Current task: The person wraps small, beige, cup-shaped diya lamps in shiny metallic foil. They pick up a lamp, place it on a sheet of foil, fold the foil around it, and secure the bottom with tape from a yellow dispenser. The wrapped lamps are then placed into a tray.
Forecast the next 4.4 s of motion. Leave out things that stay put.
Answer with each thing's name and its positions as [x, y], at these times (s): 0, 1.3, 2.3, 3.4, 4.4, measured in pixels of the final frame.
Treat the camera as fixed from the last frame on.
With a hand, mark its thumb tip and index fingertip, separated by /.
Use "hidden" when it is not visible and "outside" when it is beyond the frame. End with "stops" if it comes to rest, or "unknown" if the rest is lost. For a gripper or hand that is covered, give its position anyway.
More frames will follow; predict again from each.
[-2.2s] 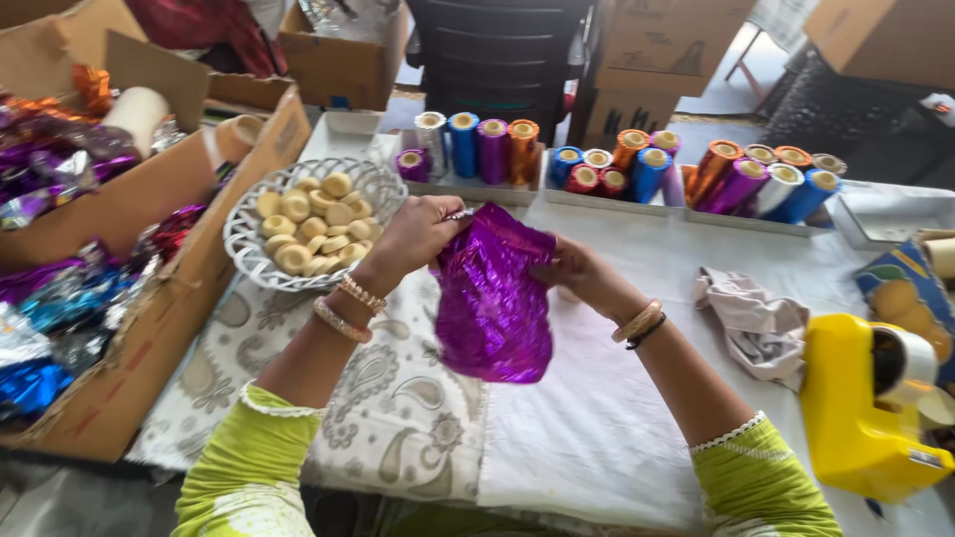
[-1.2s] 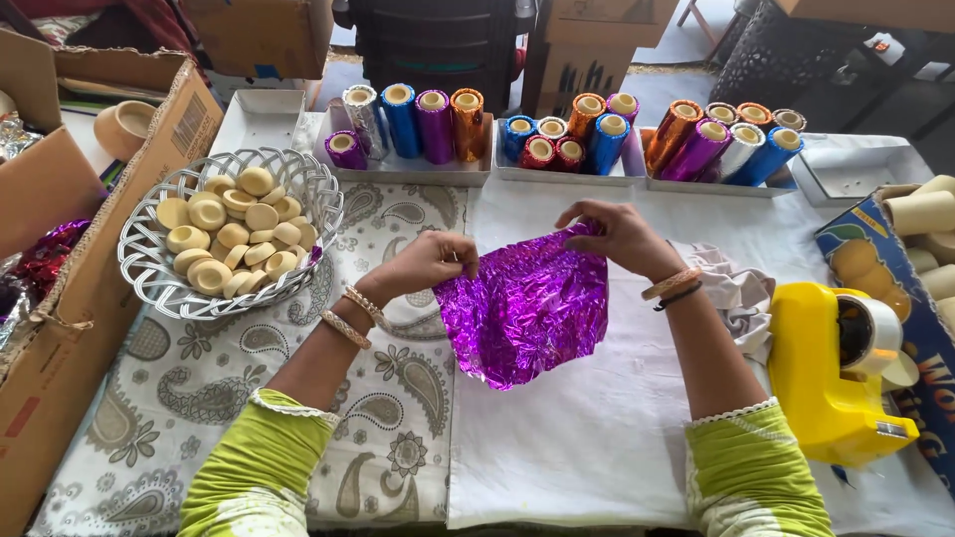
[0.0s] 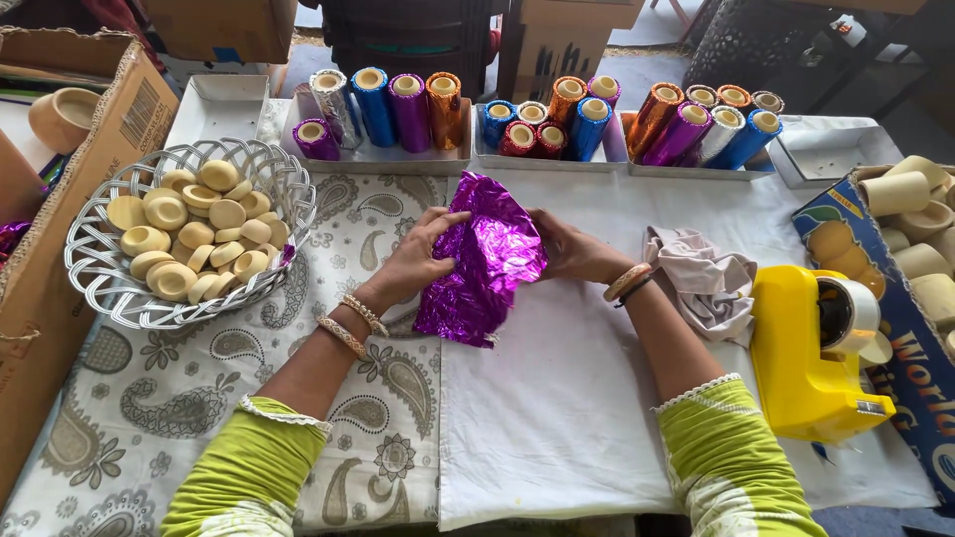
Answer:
purple and silver foil sheet: [480, 261] [502, 268] [502, 241] stops
beige cup-shaped diya lamp: hidden [529, 225] [508, 257] hidden hidden
left hand: [450, 265]/[471, 213] [505, 304]/[486, 239] [490, 290]/[490, 273] [475, 231]/[465, 230] [503, 261]/[488, 222]
right hand: [528, 282]/[511, 216] [523, 249]/[528, 197] [509, 267]/[506, 245] [510, 247]/[513, 231] [525, 243]/[522, 214]

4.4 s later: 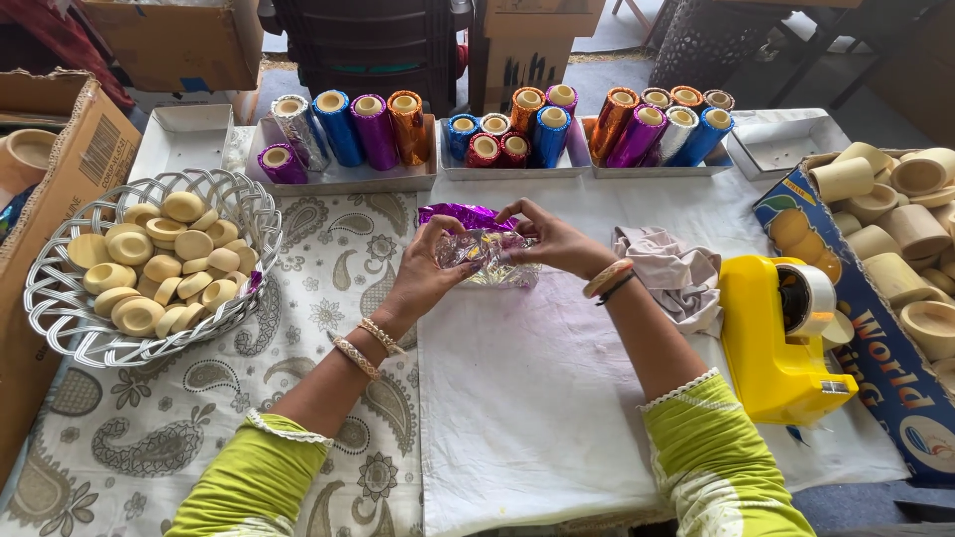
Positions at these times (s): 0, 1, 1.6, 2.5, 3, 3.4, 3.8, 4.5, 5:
left hand: [480, 267]/[462, 230] [481, 271]/[469, 235] [464, 255]/[455, 236] [464, 276]/[456, 261] [464, 275]/[466, 266] [469, 286]/[466, 268] [471, 274]/[464, 266] [468, 262]/[462, 258] [470, 260]/[461, 258]
right hand: [501, 247]/[496, 220] [517, 226]/[526, 214] [493, 284]/[474, 249] [495, 280]/[487, 259] [495, 268]/[493, 254] [496, 270]/[496, 258] [496, 272]/[489, 258] [517, 253]/[518, 248] [482, 255]/[481, 243]

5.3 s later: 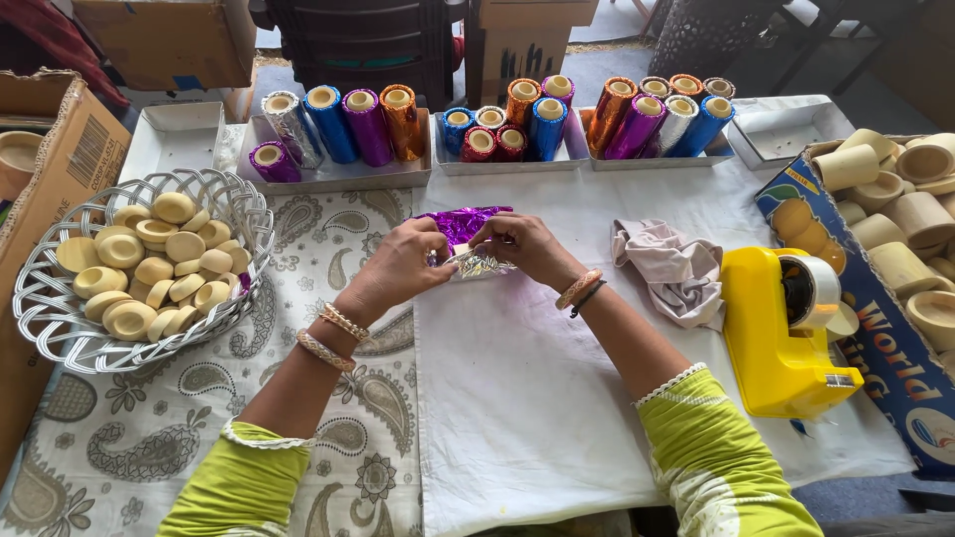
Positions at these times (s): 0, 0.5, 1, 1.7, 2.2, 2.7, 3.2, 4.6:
purple and silver foil sheet: [467, 242] [465, 243] [470, 241] [468, 248] [467, 239] [477, 239] [485, 233] [475, 231]
left hand: [455, 268]/[439, 260] [442, 264]/[438, 255] [463, 246]/[451, 217] [470, 243]/[468, 243] [462, 214]/[455, 204] [482, 245]/[477, 225] [489, 242]/[481, 230] [484, 252]/[491, 231]
right hand: [479, 248]/[474, 242] [474, 248]/[472, 244] [471, 244]/[482, 243] [479, 236]/[484, 229] [476, 239]/[490, 234] [482, 227]/[486, 225] [503, 216]/[512, 223] [484, 246]/[491, 232]

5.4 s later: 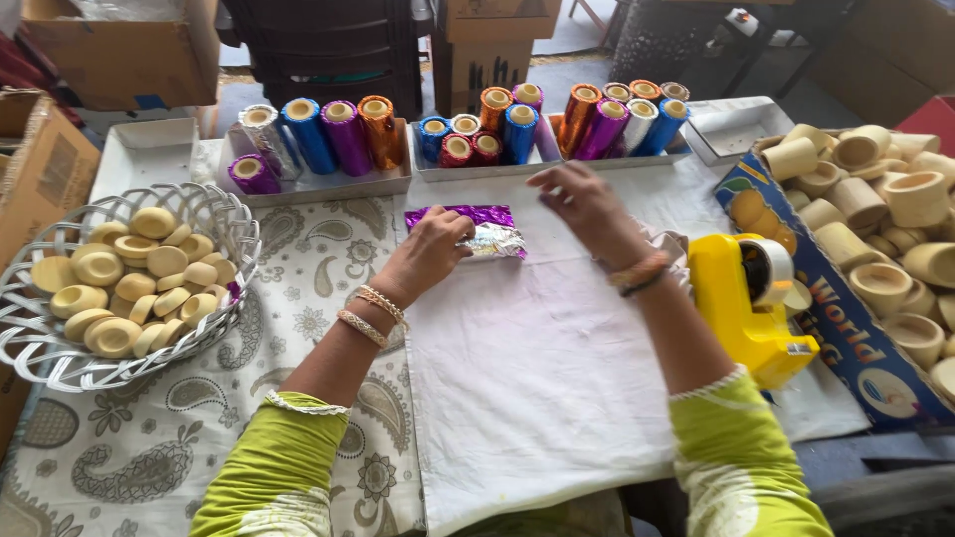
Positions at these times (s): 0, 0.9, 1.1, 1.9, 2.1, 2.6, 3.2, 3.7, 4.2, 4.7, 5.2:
right hand: [536, 198]/[531, 186] [800, 337]/[804, 337] [809, 333]/[809, 335] [790, 383]/[794, 382] [745, 373]/[751, 366] [653, 303]/[651, 296] [799, 333]/[807, 341] [817, 344]/[846, 328] [819, 358]/[846, 356] [799, 370]/[817, 377] [610, 297]/[620, 282]

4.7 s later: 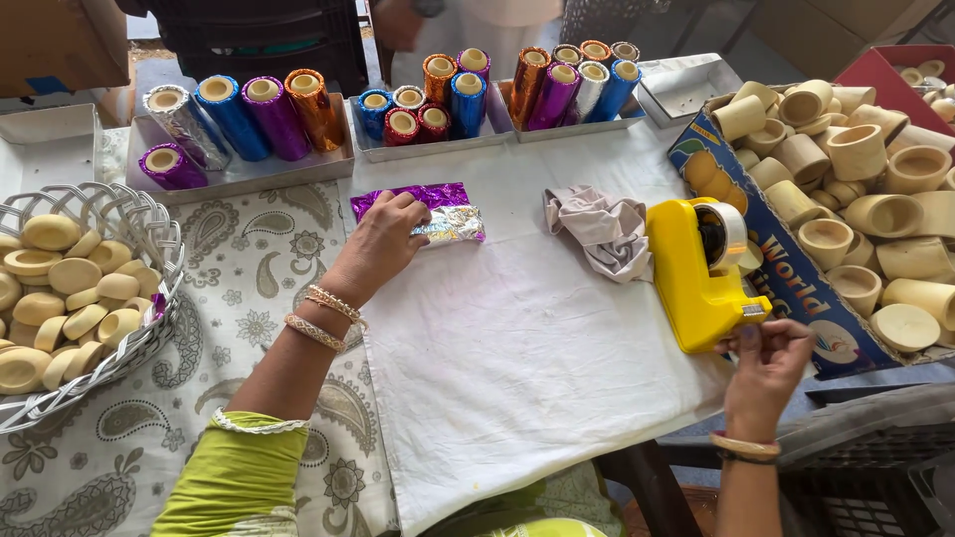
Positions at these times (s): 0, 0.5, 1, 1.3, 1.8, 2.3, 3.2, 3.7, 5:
left hand: [427, 242]/[426, 218] [430, 247]/[430, 223] [431, 249]/[432, 223] [432, 246]/[433, 223] [434, 249]/[435, 211] [435, 251]/[435, 213] [433, 250]/[434, 221] [432, 246]/[431, 220] [395, 235]/[392, 237]
right hand: [749, 324]/[766, 329] [566, 271]/[575, 255] [435, 211]/[430, 192] [436, 219]/[419, 195] [440, 213]/[438, 214] [450, 191]/[444, 181] [431, 198]/[429, 185] [438, 214]/[435, 207] [438, 230]/[433, 220]

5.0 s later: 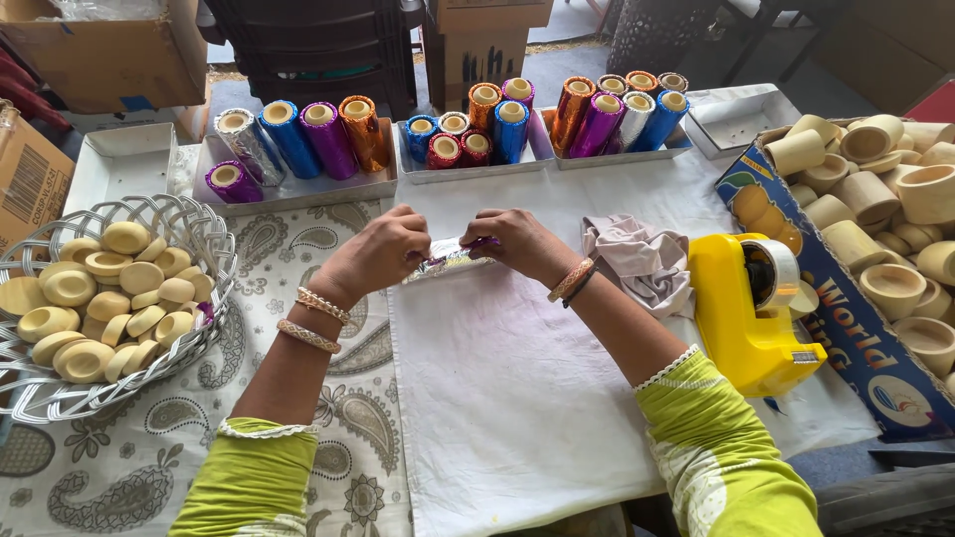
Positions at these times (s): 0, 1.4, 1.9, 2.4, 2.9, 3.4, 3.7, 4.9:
purple and silver foil sheet: [451, 254] [463, 240] [469, 239] stops
left hand: [425, 255]/[423, 257] [451, 256]/[452, 247] [450, 263]/[451, 242] [450, 257]/[450, 244] [451, 261]/[452, 244] [451, 261]/[450, 246] stops
right hand: [468, 253]/[464, 242] [495, 253]/[471, 239] [488, 250]/[490, 242] [774, 289]/[781, 289] [793, 327]/[803, 329] [803, 338]/[793, 332] [821, 356]/[825, 342] [602, 336]/[625, 322]

